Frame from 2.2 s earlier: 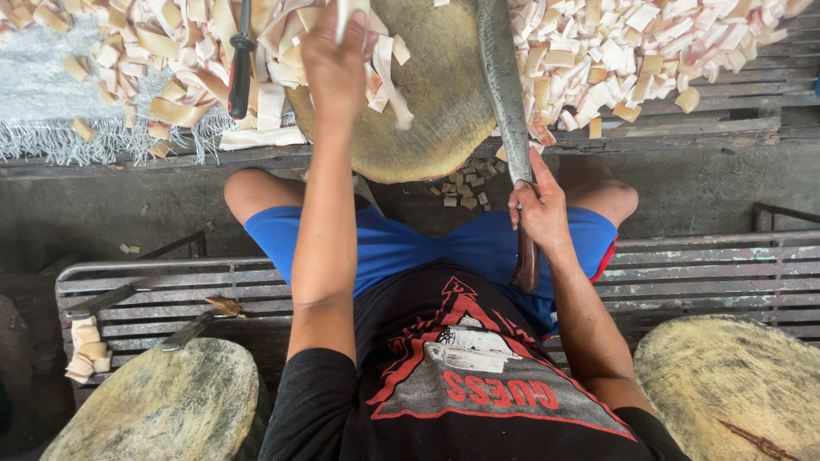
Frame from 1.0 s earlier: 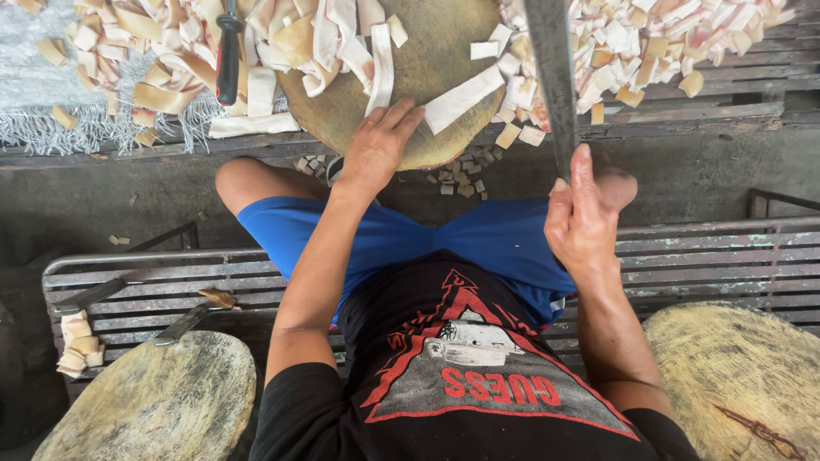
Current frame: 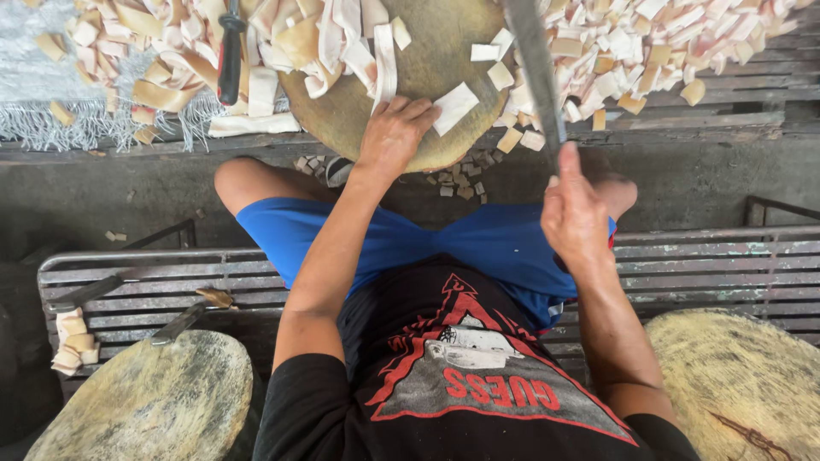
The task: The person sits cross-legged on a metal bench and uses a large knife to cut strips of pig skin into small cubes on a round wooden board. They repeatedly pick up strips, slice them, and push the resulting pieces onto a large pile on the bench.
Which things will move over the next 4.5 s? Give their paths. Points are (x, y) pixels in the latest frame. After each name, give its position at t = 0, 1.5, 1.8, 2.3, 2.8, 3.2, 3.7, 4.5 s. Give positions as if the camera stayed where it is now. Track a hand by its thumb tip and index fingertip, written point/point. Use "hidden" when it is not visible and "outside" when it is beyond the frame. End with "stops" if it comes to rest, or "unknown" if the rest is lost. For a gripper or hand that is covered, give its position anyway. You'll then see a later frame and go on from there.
large knife with wooden handle: (539, 79) (539, 76) (528, 91) (520, 88) (537, 82) (510, 87) (514, 97) (541, 51)
narrow white pig skin strip: (384, 61) (432, 100) (469, 115) (465, 124) (462, 119) (458, 116) (454, 117) hidden
pinkish white pig skin strip: hidden hidden hidden hidden (356, 38) (356, 38) (356, 38) (346, 24)
left hand: (418, 126)/(433, 108) (427, 105)/(425, 79) (446, 132)/(444, 114) (433, 152)/(432, 127) (444, 139)/(439, 122) (449, 133)/(443, 114) (451, 131)/(441, 109) (338, 31)/(328, 10)
right hand: (555, 183)/(568, 143) (555, 167)/(566, 126) (548, 179)/(558, 137) (546, 187)/(555, 148) (548, 179)/(562, 144) (537, 191)/(545, 152) (533, 204)/(544, 166) (571, 142)/(574, 104)

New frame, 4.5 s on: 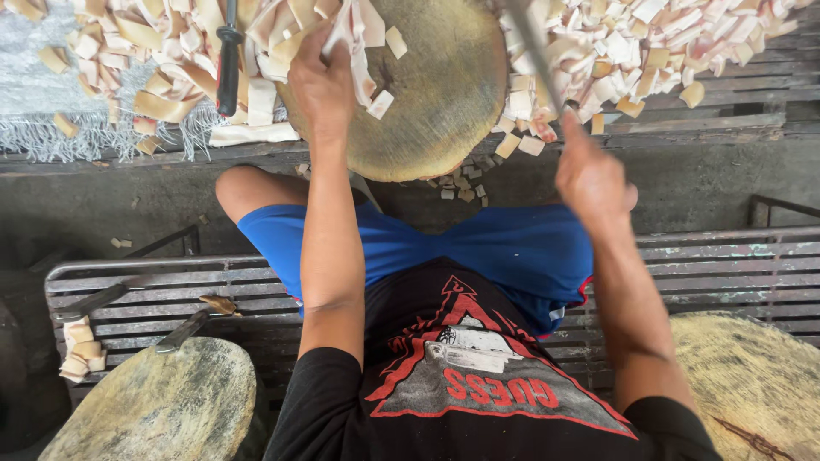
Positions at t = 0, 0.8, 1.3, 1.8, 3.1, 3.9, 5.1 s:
large knife with wooden handle: (538, 61) (538, 99) (519, 103) (531, 91) (490, 102) (494, 106) (547, 85)
pinkish white pig skin strip: (348, 36) (476, 109) (478, 108) (475, 108) (464, 111) (453, 116) hidden
white pig skin strip: hidden (438, 116) (460, 105) (347, 104) (347, 104) (347, 104) (465, 104)
left hand: (341, 43)/(331, 23) (425, 125)/(418, 109) (462, 142)/(445, 107) (440, 136)/(432, 88) (448, 139)/(448, 110) (447, 141)/(437, 107) (441, 132)/(442, 101)
right hand: (569, 150)/(571, 113) (553, 189)/(566, 149) (538, 187)/(544, 145) (548, 178)/(562, 136) (527, 197)/(525, 157) (521, 204)/(531, 168) (559, 176)/(575, 137)

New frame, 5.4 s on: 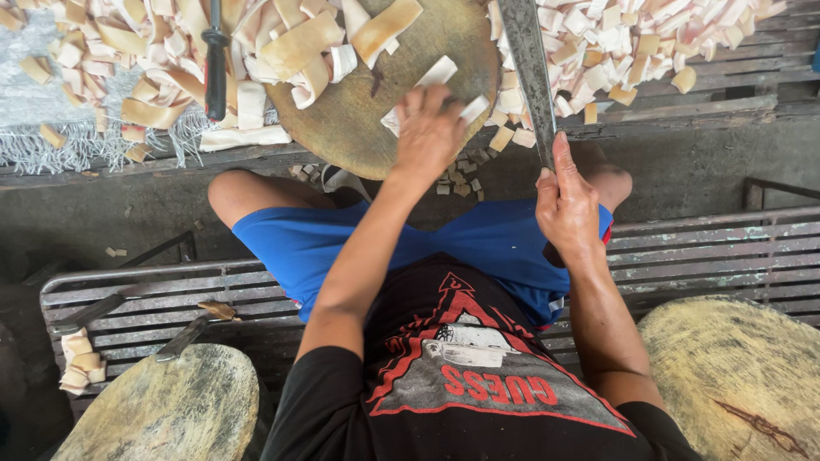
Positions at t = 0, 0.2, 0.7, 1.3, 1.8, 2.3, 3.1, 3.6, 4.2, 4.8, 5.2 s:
large knife with wooden handle: (536, 79) (546, 77) (483, 99) (496, 99) (491, 102) (471, 128) (564, 75) (524, 104) (485, 108) (503, 103) (504, 99)
white pig skin strip: (430, 79) (401, 113) (468, 104) (441, 125) (441, 129) (431, 135) hidden hidden hidden hidden hidden
tan and white pig skin strip: (386, 27) (386, 27) (386, 27) (386, 27) (386, 27) (386, 27) (447, 70) (443, 100) (427, 114) (452, 125) (451, 125)
left hand: (466, 126)/(461, 107) (482, 97)/(470, 60) (458, 132)/(450, 92) (425, 145)/(420, 125) (436, 151)/(425, 133) (388, 113)/(377, 95) (427, 107)/(434, 72) (418, 106)/(429, 91) (399, 123)/(406, 103) (422, 155)/(424, 127) (423, 147)/(431, 126)
right hand: (547, 173)/(563, 133) (557, 173)/(573, 132) (528, 197)/(528, 157) (531, 199)/(538, 161) (529, 208)/(534, 169) (519, 223)/(521, 184) (559, 168)/(578, 129) (533, 189)/(544, 150) (521, 197)/(523, 158) (528, 194)/(535, 157) (524, 193)/(536, 166)

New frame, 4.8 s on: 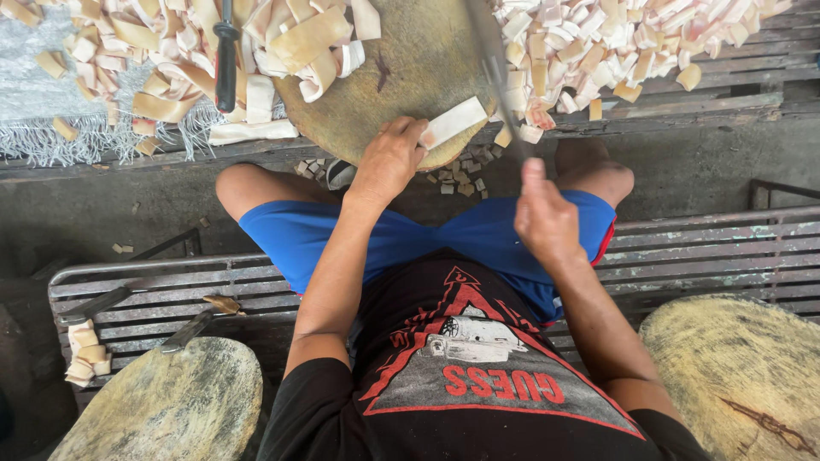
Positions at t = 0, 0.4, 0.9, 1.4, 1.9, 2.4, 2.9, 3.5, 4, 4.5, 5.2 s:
large knife with wooden handle: (501, 96) (504, 91) (472, 110) (454, 124) (464, 108) (425, 48) (402, 22) stops
heap of pig skin cubes: (612, 45) (612, 45) (612, 45) (612, 45) (612, 45) (612, 45) outside (730, 21) outside (761, 12) outside
left hand: (423, 153)/(425, 125) (424, 145)/(432, 124) (424, 141)/(432, 124) (422, 142)/(424, 124) (391, 131)/(389, 112) (423, 101)/(424, 61) (592, 54)/outside (614, 53)/outside outside unknown
right hand: (529, 190)/(536, 153) (525, 188)/(536, 161) (514, 201)/(513, 163) (506, 214)/(499, 174) (521, 191)/(519, 156) (444, 83)/(450, 37) (575, 70)/(656, 42) (604, 36)/(691, 21) outside outside outside

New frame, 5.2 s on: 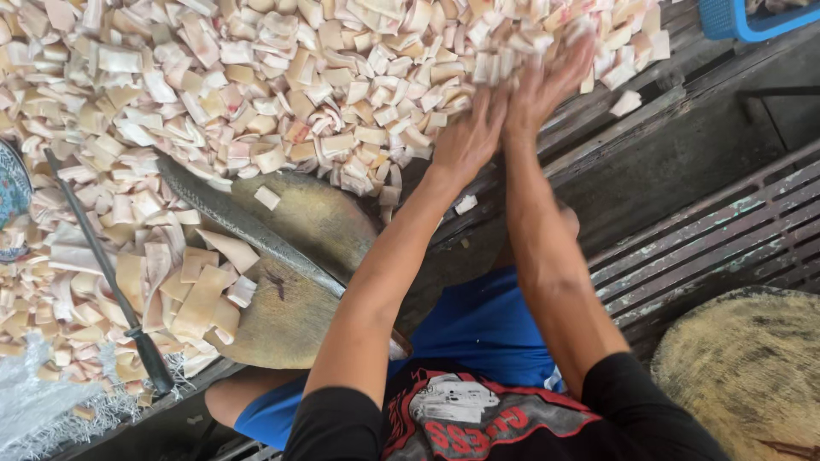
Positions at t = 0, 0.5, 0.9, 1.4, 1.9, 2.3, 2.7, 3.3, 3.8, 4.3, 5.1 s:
large knife with wooden handle: (284, 254) (284, 254) (284, 254) (284, 254) (284, 254) (316, 262) (343, 271) (377, 282) (364, 285) (358, 293) (366, 298)
wide tan and white pig skin strip: (201, 302) (201, 302) (201, 302) (201, 302) (201, 302) (209, 307) (214, 311) (355, 296) (345, 318) (347, 315) (351, 316)
heap of pig skin cubes: (538, 38) (519, 65) (463, 104) (416, 91) (422, 127) (400, 258) stops
left hand: (491, 123)/(501, 81) (483, 67)/(493, 30) (366, 234)/(348, 192) (346, 154)/(326, 122) (306, 179)/(299, 163) (240, 300)/(199, 294) (230, 316)/(226, 307) (363, 308)/(348, 284) (354, 339)/(335, 316) (357, 334)/(342, 315) (358, 324)/(344, 310)
right hand: (537, 53)/(594, 30) outside/(564, 2) (407, 247)/(438, 193) (353, 163)/(348, 122) (315, 131)/(319, 127) (363, 301)/(358, 258) (388, 300)/(382, 281) (439, 319)/(422, 290) (457, 331)/(431, 307) (451, 331)/(422, 311) (450, 338)/(427, 324)

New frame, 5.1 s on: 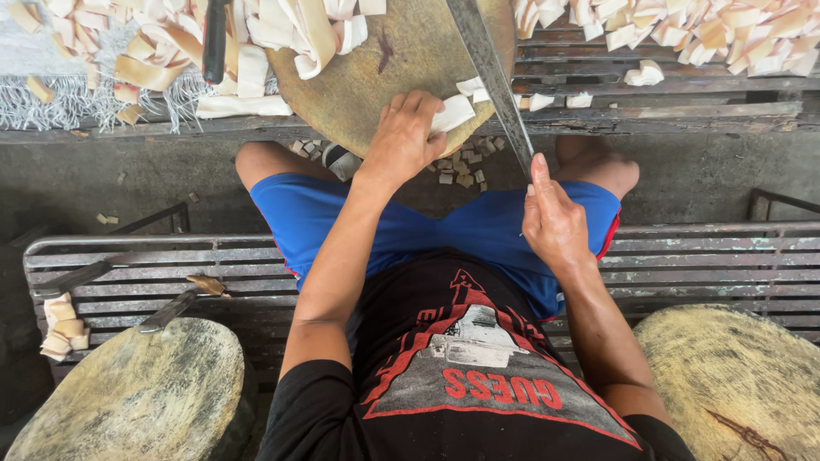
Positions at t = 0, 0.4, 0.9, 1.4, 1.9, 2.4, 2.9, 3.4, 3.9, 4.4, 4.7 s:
large knife with wooden handle: (498, 92) (478, 102) (461, 115) (450, 116) (457, 128) (527, 78) (541, 86) (519, 78) (490, 99) (574, 93) (489, 89)
long tan and white pig skin strip: (314, 26) (314, 26) (314, 26) (314, 26) (314, 26) (316, 14) (480, 85) (475, 94) (451, 108) (455, 96) (447, 109)
left hand: (438, 135)/(437, 110) (435, 140)/(433, 112) (441, 145)/(431, 113) (443, 155)/(421, 115) (357, 74)/(310, 48) (330, 43)/(321, 49) (438, 115)/(445, 103) (434, 138)/(438, 119) (412, 151)/(413, 126) (433, 135)/(427, 105) (432, 135)/(429, 115)
right hand: (532, 192)/(541, 155) (546, 200)/(535, 159) (520, 212)/(517, 169) (514, 213)/(507, 172) (524, 214)/(519, 173) (549, 173)/(558, 130) (552, 188)/(569, 143) (548, 185)/(551, 147) (537, 194)/(537, 149) (576, 191)/(602, 162) (546, 190)/(542, 147)

